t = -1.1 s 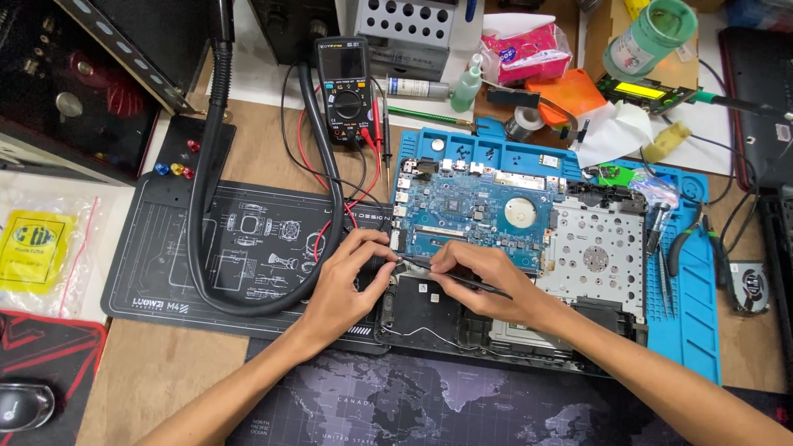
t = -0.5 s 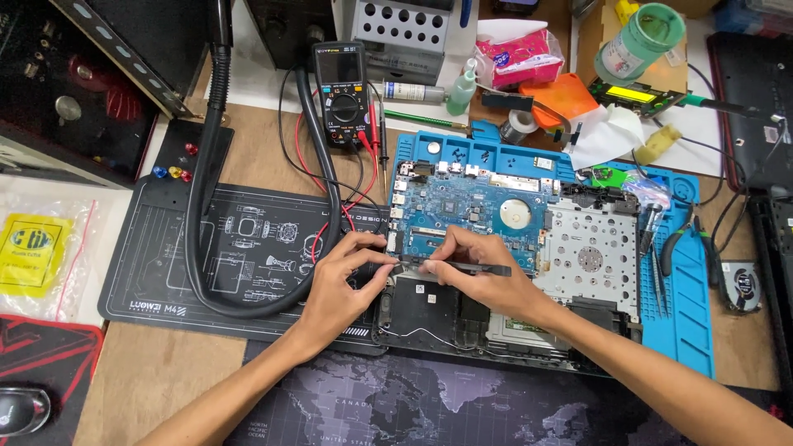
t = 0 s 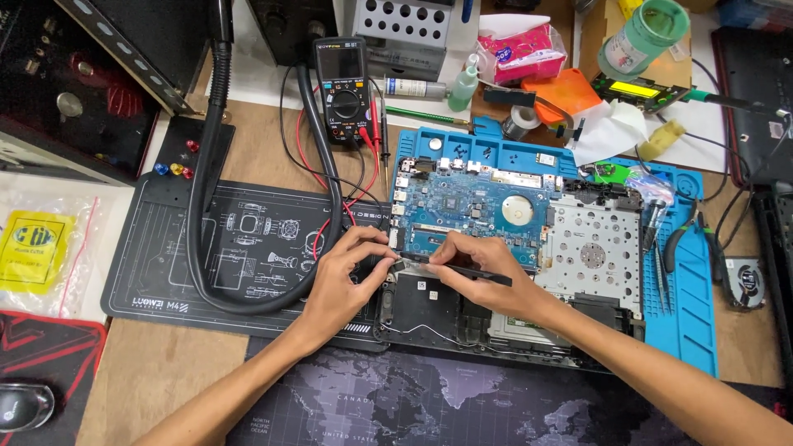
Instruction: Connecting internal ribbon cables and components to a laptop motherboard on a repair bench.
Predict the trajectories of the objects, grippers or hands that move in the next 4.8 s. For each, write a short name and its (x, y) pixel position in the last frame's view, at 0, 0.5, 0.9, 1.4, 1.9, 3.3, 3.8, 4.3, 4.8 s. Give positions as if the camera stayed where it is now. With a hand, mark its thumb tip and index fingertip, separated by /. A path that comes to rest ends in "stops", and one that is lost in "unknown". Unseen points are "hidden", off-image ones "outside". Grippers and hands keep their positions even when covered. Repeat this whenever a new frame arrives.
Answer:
black tweezers: (458, 269) (452, 282) (459, 274) (450, 259) (430, 264) (418, 255) (437, 249) (430, 269) (428, 283)
right hand: (432, 267)/(433, 266) (423, 278)/(423, 277) (471, 264)/(450, 258) (455, 271)/(449, 255) (438, 271)/(435, 272) (441, 252)/(412, 255) (447, 255)/(434, 248) (444, 277)/(428, 265) (429, 290)/(431, 285)

